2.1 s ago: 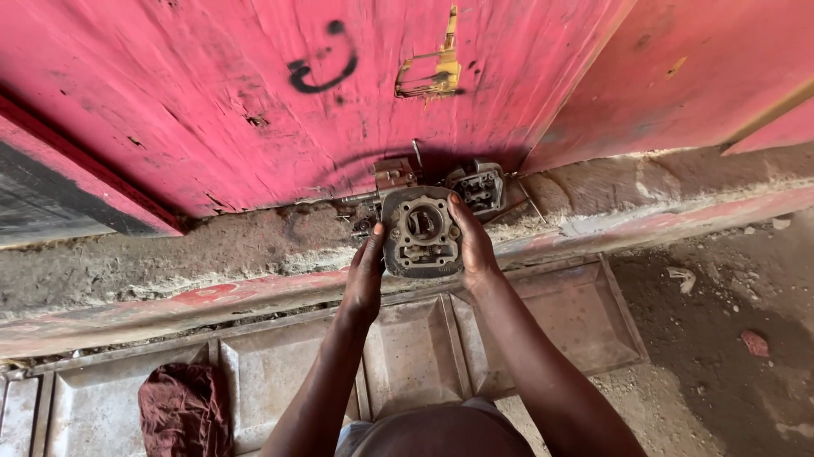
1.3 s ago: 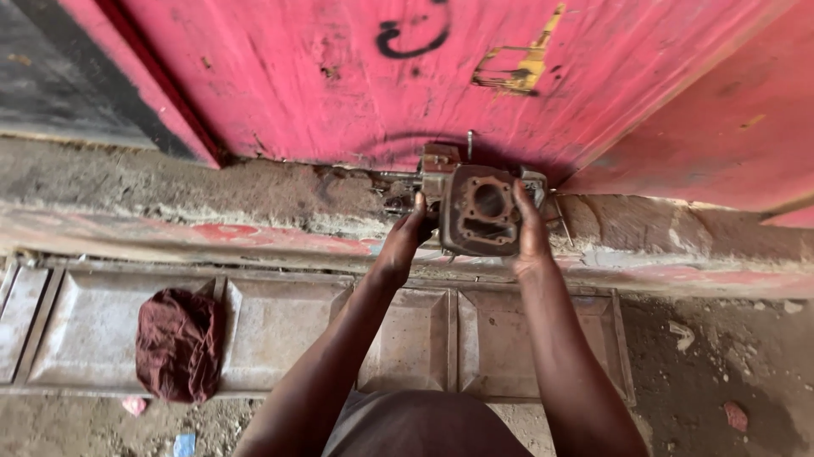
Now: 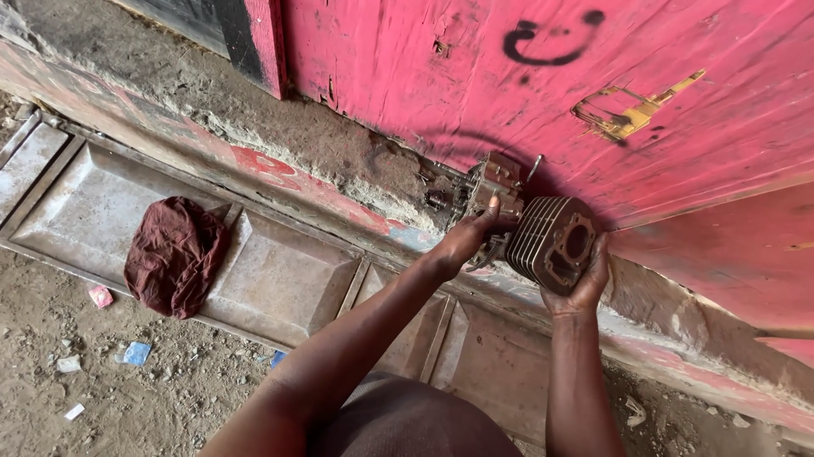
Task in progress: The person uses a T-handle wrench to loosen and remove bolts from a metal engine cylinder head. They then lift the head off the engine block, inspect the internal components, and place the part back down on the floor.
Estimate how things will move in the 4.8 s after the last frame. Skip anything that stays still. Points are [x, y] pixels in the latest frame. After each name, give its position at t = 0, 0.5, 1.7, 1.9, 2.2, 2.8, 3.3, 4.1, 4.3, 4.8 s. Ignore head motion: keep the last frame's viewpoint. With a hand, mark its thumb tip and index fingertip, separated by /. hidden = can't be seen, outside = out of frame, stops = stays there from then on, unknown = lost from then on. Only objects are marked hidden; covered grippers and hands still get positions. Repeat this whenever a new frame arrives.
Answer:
finned metal engine cylinder block: [551, 244] [547, 245] [551, 207] [561, 207] [545, 211] [550, 227] [545, 221] [549, 218] [552, 222] [540, 230]
left hand: [511, 189]/[524, 220] [489, 199]/[513, 226] [548, 188]/[535, 199] [544, 186]/[528, 195] [547, 196]/[532, 196] [549, 226]/[527, 200] [532, 224]/[514, 198] [508, 212]/[511, 206] [506, 216]/[511, 205] [497, 225]/[501, 216]
right hand: [607, 228]/[579, 222] [595, 223]/[573, 215] [597, 194]/[584, 191] [600, 197]/[572, 192] [587, 205]/[570, 198] [598, 210]/[586, 187] [597, 205]/[584, 185] [608, 200]/[583, 200] [601, 194]/[576, 191] [608, 217]/[595, 194]

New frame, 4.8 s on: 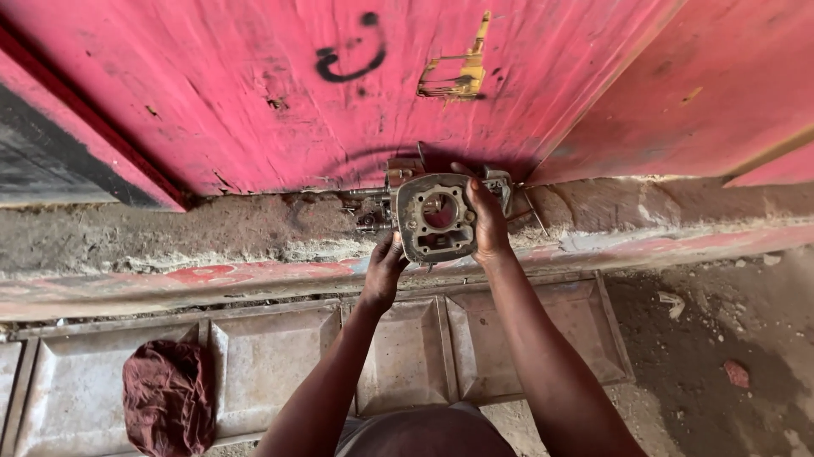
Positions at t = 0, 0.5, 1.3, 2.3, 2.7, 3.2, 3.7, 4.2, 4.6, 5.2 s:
finned metal engine cylinder block: [438, 218] [435, 211] [448, 216] [476, 214] [481, 219] [480, 220] [483, 226] [514, 228] [458, 222] [424, 215]
left hand: [401, 234]/[407, 220] [397, 221]/[409, 209] [404, 209]/[398, 203] [435, 219]/[403, 174] [419, 212]/[429, 182] [466, 236]/[449, 200] [481, 268]/[437, 208] [366, 215]/[366, 203] [400, 195]/[405, 200] [402, 182]/[405, 183]
right hand: [478, 181]/[463, 164] [473, 181]/[470, 172] [485, 180]/[457, 177] [513, 215]/[483, 209] [526, 198]/[491, 192] [512, 190]/[478, 190] [491, 199]/[480, 188] [508, 225]/[506, 201] [466, 207]/[468, 165] [452, 163]/[443, 135]

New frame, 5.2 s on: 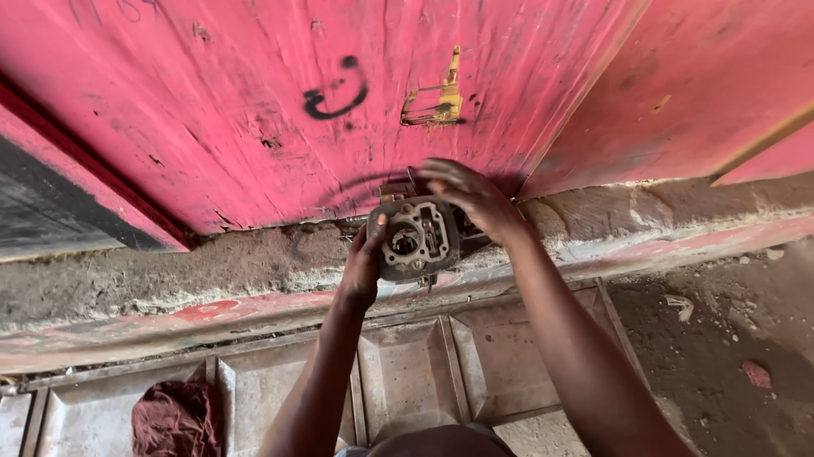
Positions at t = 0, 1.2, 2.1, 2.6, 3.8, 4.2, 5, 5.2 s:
finned metal engine cylinder block: [413, 237] [439, 242] [434, 242] [435, 242] [435, 241] [436, 243] [436, 241] [441, 239]
left hand: [389, 208]/[394, 208] [433, 189]/[422, 203] [407, 206]/[420, 222] [421, 201]/[420, 209] [418, 208]/[419, 221] [407, 208]/[408, 222] [398, 200]/[418, 210] [401, 261]/[410, 252]
right hand: [435, 187]/[426, 162] [466, 227]/[462, 214] [467, 223]/[464, 212] [462, 222]/[461, 211] [476, 234]/[460, 222] [478, 235]/[464, 226] [464, 220]/[453, 220] [472, 220]/[460, 220]

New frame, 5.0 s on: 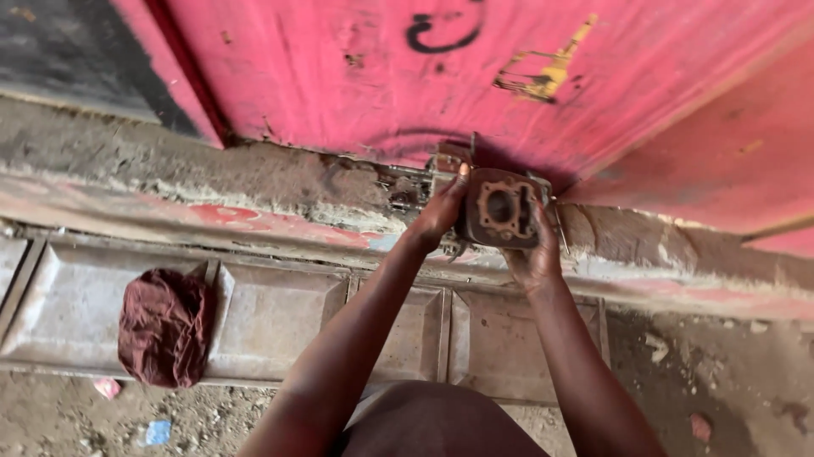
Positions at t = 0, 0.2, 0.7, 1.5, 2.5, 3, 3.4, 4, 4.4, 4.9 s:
finned metal engine cylinder block: [502, 208] [497, 209] [496, 213] [493, 215] [484, 213] [497, 216] [491, 212] [498, 209] [492, 208] [487, 204]
left hand: [493, 152]/[493, 171] [448, 219]/[456, 213] [451, 204]/[461, 212] [457, 208]/[458, 208] [455, 175]/[474, 185] [455, 178]/[452, 182] [442, 183]/[457, 187] [442, 186]/[463, 187] [451, 189]/[460, 192] [458, 172]/[463, 188]
right hand: [537, 196]/[519, 193] [540, 199]/[523, 196] [533, 205]/[519, 193] [533, 211]/[529, 195] [528, 198]/[522, 188] [544, 204]/[520, 196] [539, 194]/[514, 190] [527, 191]/[505, 186] [533, 183]/[514, 182] [532, 190]/[525, 193]

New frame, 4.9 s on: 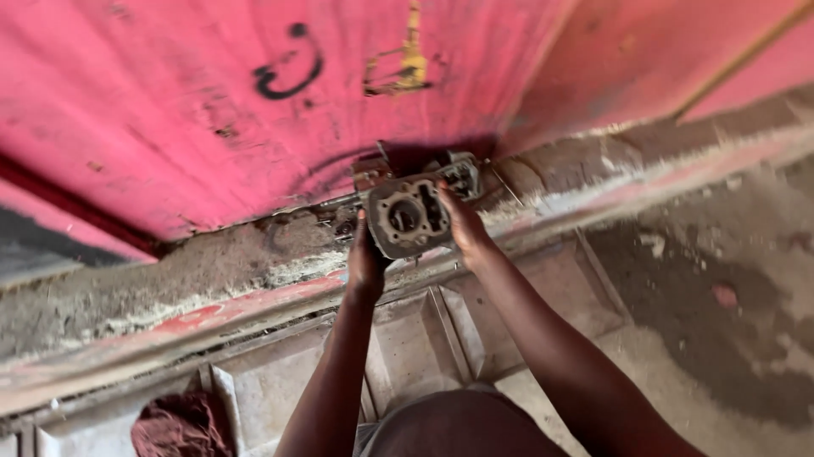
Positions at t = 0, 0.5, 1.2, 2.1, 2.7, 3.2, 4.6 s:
finned metal engine cylinder block: [408, 216] [407, 213] [404, 213] [407, 213] [397, 210] [392, 223] [401, 220]
left hand: [363, 203]/[382, 210] [373, 196]/[383, 200] [371, 195]/[382, 198] [377, 188]/[380, 194] [333, 197]/[370, 199] [335, 214]/[373, 199] [356, 198]/[389, 197]
right hand: [440, 186]/[442, 186] [434, 177]/[422, 177] [438, 182]/[425, 180] [441, 188]/[429, 186] [386, 188]/[401, 144] [360, 183]/[367, 138] [423, 170]/[422, 160]

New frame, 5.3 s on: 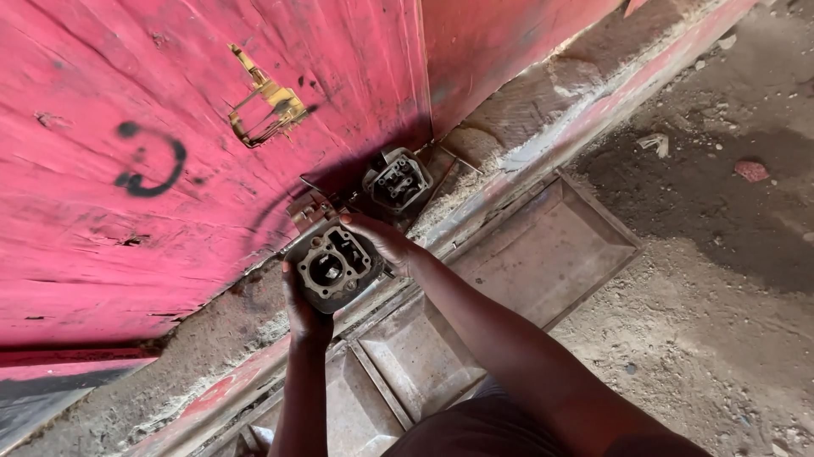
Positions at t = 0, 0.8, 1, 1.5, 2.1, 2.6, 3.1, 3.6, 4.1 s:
left hand: [281, 257]/[309, 248] [279, 255]/[314, 244] [280, 257]/[313, 244] [258, 272]/[301, 243] [271, 262]/[310, 243] [273, 251]/[310, 235] [292, 250]/[311, 241] [290, 253]/[311, 247] [287, 255]/[311, 245]
right hand: [344, 218]/[337, 214] [335, 214]/[342, 201] [276, 240]/[282, 189] [277, 273]/[278, 233] [305, 239]/[308, 200] [294, 267]/[286, 234] [403, 257]/[397, 241] [393, 269]/[399, 267] [380, 254]/[377, 239]

